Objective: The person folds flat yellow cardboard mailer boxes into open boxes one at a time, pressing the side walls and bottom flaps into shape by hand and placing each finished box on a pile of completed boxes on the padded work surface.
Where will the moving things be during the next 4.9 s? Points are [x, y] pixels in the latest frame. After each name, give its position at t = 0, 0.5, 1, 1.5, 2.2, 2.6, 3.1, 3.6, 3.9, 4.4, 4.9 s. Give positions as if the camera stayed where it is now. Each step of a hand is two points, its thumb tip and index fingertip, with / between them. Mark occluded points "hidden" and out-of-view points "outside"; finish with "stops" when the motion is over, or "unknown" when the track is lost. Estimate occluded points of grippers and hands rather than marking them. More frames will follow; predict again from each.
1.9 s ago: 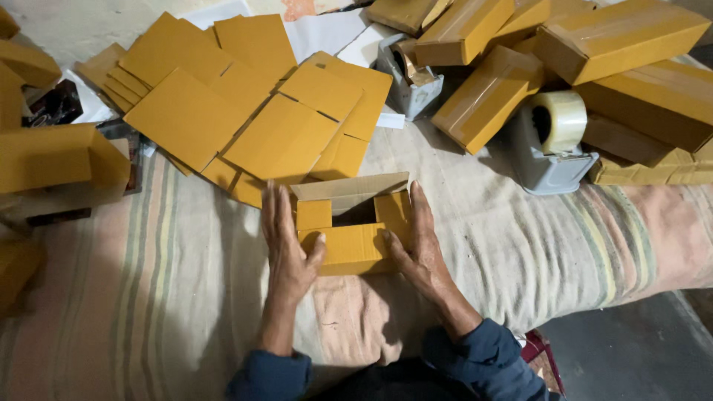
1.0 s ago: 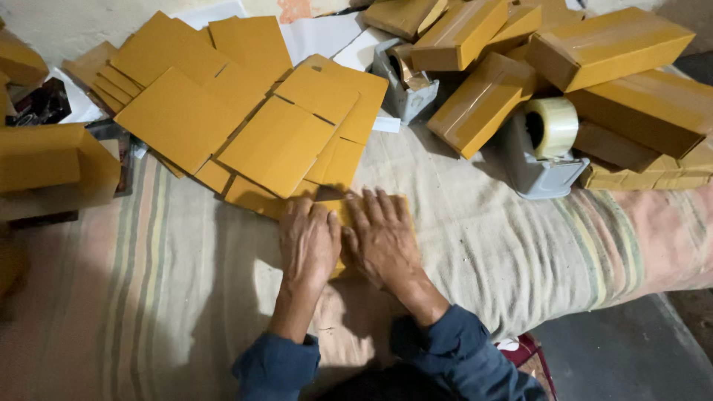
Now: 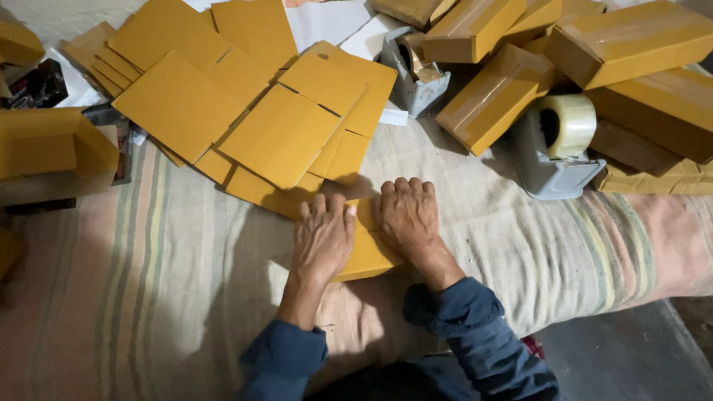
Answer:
left hand: [351, 210]/[341, 211] [359, 205]/[353, 205] [346, 202]/[338, 205] [338, 195]/[331, 203] [346, 198]/[332, 214] [342, 200]/[331, 208] [354, 210]/[296, 183] [335, 204]/[310, 195] [341, 206]/[311, 201] [338, 206]/[312, 205] [325, 202]/[313, 200]
right hand: [372, 201]/[389, 201] [370, 203]/[382, 204] [379, 193]/[391, 198] [386, 190]/[395, 193] [371, 201]/[389, 201] [378, 196]/[392, 195] [369, 207]/[403, 171] [387, 199]/[412, 167] [387, 203]/[424, 170] [384, 207]/[416, 173] [392, 197]/[413, 174]

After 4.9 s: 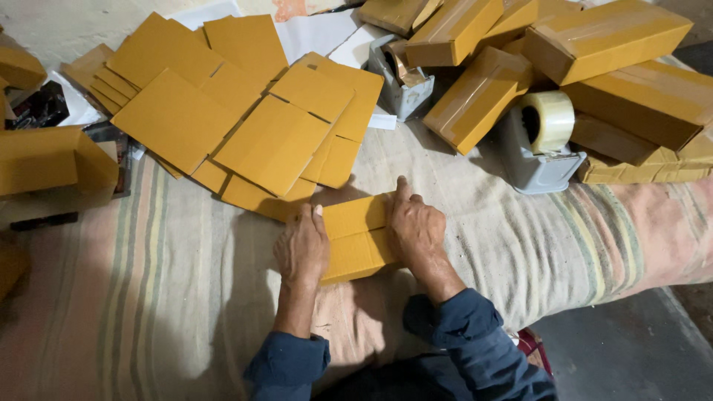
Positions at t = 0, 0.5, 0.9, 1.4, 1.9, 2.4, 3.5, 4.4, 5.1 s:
left hand: [320, 206]/[308, 205] [328, 210]/[308, 206] [319, 210]/[310, 203] [337, 221]/[305, 202] [326, 229]/[307, 204] [345, 236]/[322, 210] [334, 230]/[310, 201] [333, 212]/[321, 207] [341, 218]/[315, 197]
right hand: [385, 198]/[405, 176] [376, 204]/[399, 180] [376, 203]/[399, 180] [360, 217]/[395, 179] [374, 218]/[398, 186] [357, 226]/[374, 191] [369, 218]/[381, 185] [358, 205]/[366, 197] [362, 210]/[373, 185]

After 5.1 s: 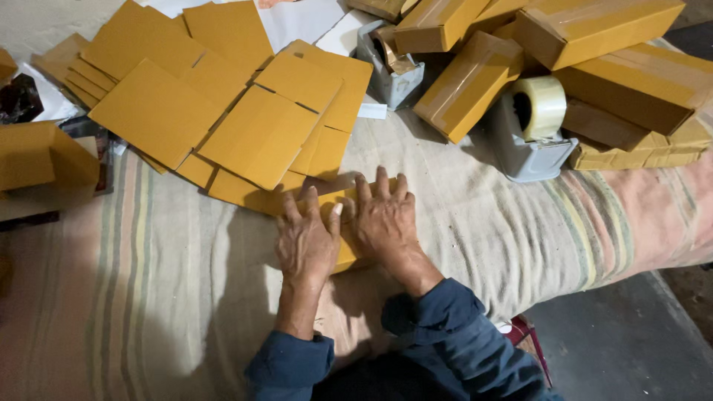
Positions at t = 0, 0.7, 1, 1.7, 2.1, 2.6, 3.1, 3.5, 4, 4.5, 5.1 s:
small yellow cardboard box: [344, 227] [346, 227] [339, 188] [351, 221] [348, 220] [347, 221] [347, 214] [346, 212] [349, 220] [351, 221] [351, 236]
left hand: [333, 210]/[306, 189] [310, 225]/[304, 226] [318, 229]/[253, 179] [316, 233]/[293, 189] [311, 248]/[289, 211] [310, 242]/[293, 203] [317, 230]/[307, 212] [327, 217]/[291, 174] [320, 228]/[311, 202] [287, 224]/[295, 207] [339, 220]/[317, 217]
right hand: [354, 202]/[365, 176] [374, 210]/[386, 202] [385, 225]/[385, 167] [380, 256]/[372, 216] [374, 254]/[371, 195] [373, 215]/[363, 205] [388, 193]/[398, 165] [377, 213]/[401, 171] [355, 217]/[376, 183] [316, 215]/[327, 181] [358, 210]/[357, 195]

